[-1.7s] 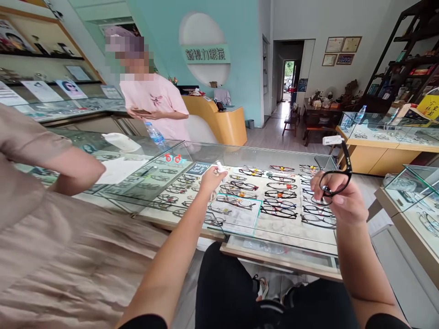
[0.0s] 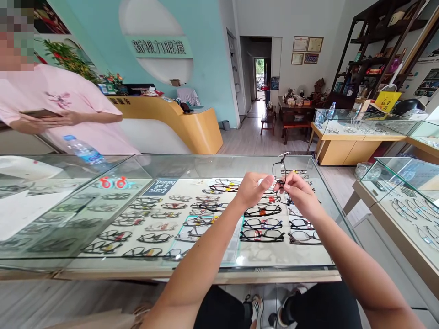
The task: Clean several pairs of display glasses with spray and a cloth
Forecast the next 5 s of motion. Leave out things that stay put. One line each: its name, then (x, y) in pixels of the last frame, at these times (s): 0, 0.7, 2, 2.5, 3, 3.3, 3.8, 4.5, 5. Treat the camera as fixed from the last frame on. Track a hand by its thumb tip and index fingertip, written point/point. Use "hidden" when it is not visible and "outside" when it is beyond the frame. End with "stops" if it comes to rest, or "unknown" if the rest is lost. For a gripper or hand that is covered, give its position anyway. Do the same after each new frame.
black-framed glasses: (280, 175) (288, 177) (293, 171) (295, 170) (295, 169) (295, 171) (298, 170) (291, 173) (289, 175)
small white spray bottle: (265, 183) (270, 191) (186, 178) (187, 181) stops
beige cleaning cloth: hidden hidden (172, 209) (169, 208) (180, 196) (235, 190) (271, 194) (279, 200) (279, 203)
left hand: (275, 174)/(263, 194) (284, 184)/(261, 196) (200, 180)/(192, 181) (191, 182)/(182, 179) (178, 185)/(173, 159) (238, 177)/(232, 153) (284, 173)/(270, 167) (285, 177)/(277, 184) (289, 181)/(279, 185)
right hand: (282, 183)/(286, 188) (290, 175)/(293, 180) (294, 170)/(299, 174) (296, 169)/(300, 173) (299, 169)/(301, 174) (299, 170)/(301, 174) (303, 169)/(303, 175) (295, 174)/(295, 179) (292, 175)/(290, 179)

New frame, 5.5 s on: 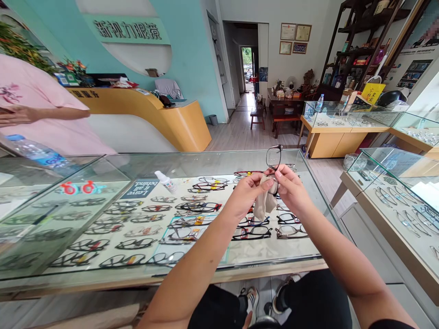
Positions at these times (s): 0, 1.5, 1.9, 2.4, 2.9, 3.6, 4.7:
left hand: (278, 181)/(269, 184) (271, 172)/(268, 180) (277, 176)/(269, 185) (279, 181)/(272, 181) (283, 189)/(279, 185) (285, 194)/(274, 194) (287, 191)/(276, 196)

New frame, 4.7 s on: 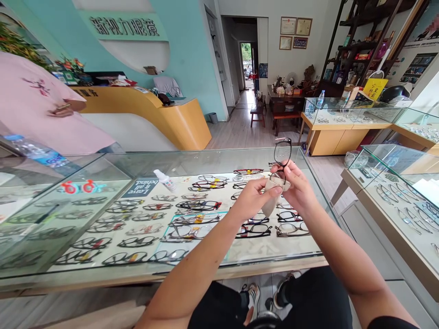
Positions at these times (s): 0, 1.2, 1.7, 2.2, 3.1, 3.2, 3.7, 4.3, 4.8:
black-framed glasses: (281, 164) (273, 167) (272, 167) (273, 163) (276, 163) (276, 165) (277, 165) (264, 178) (263, 182)
beige cleaning cloth: (272, 194) (264, 197) (266, 198) (265, 191) (269, 188) (268, 190) (269, 196) (254, 189) (254, 192)
left hand: (287, 189)/(276, 194) (281, 180)/(272, 182) (268, 171)/(266, 186) (282, 181)/(276, 176) (285, 185)/(281, 177) (284, 184)/(279, 179) (268, 168)/(269, 185) (242, 156)/(254, 170) (260, 162)/(253, 179)
right hand: (284, 167)/(282, 168) (278, 170)/(276, 179) (279, 172)/(274, 178) (280, 168)/(277, 172) (278, 168)/(280, 175) (277, 170)/(278, 177) (275, 169)/(278, 174) (263, 183)/(269, 187) (256, 188)/(266, 191)

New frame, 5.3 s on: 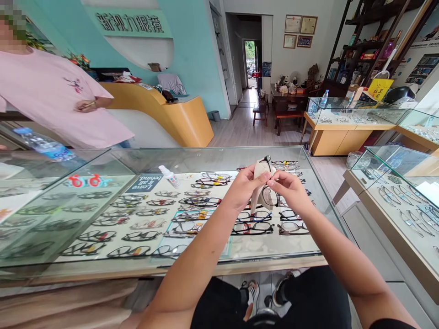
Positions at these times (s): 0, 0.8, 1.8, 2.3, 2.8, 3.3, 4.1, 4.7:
left hand: (276, 173)/(269, 174) (278, 179)/(268, 175) (263, 160)/(261, 176) (269, 167)/(265, 167) (267, 164)/(265, 170) (273, 177)/(268, 168) (262, 163)/(263, 177) (274, 171)/(263, 176)
right hand: (265, 181)/(271, 186) (271, 178)/(272, 186) (268, 181)/(270, 189) (271, 178)/(272, 185) (273, 174)/(273, 183) (273, 176)/(273, 185) (271, 181)/(272, 188) (269, 183)/(263, 191)

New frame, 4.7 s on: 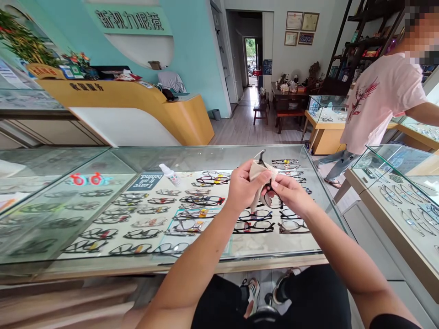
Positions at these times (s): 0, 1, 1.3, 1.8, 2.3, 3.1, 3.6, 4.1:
black-framed glasses: (269, 185) (267, 184) (274, 175) (282, 169) (276, 171) (265, 105) (271, 104) (271, 105)
beige cleaning cloth: (261, 178) (262, 178) (255, 179) (253, 183) (258, 177) (207, 123) stops
left hand: (275, 170)/(264, 175) (263, 160)/(259, 177) (247, 148)/(255, 161) (253, 152)/(257, 162) (282, 183)/(271, 156) (260, 115)/(223, 94) (248, 118)/(230, 101) (252, 123)/(229, 96)
right hand: (270, 182)/(264, 190) (267, 182)/(269, 189) (279, 172)/(279, 180) (284, 167)/(285, 175) (284, 173)/(289, 181) (291, 129)/(308, 102) (296, 120)/(318, 101) (299, 123)/(315, 107)

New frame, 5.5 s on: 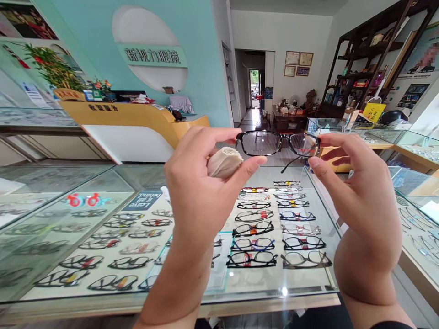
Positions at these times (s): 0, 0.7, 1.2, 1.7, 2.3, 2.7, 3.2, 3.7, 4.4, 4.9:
black-framed glasses: (283, 143) (281, 143) (277, 136) (275, 137) (274, 135) (273, 135) (273, 135) (273, 136) (281, 136) (278, 137)
beige cleaning cloth: (224, 163) (224, 162) (216, 147) (222, 148) (225, 148) (225, 148) (226, 148) (226, 149) (231, 161) (229, 161)
left hand: (268, 155)/(246, 137) (266, 153)/(246, 135) (255, 148)/(238, 124) (258, 148)/(241, 120) (264, 148)/(239, 117) (268, 147)/(241, 116) (267, 146)/(240, 115) (265, 147)/(239, 117) (270, 153)/(237, 126) (274, 153)/(240, 130)
right hand: (310, 158)/(313, 142) (307, 160)/(311, 143) (305, 153)/(320, 133) (298, 160)/(314, 130) (301, 159)/(313, 128) (300, 160)/(314, 129) (302, 158)/(312, 135) (302, 160)/(313, 135) (312, 151)/(315, 127) (308, 151)/(310, 130)

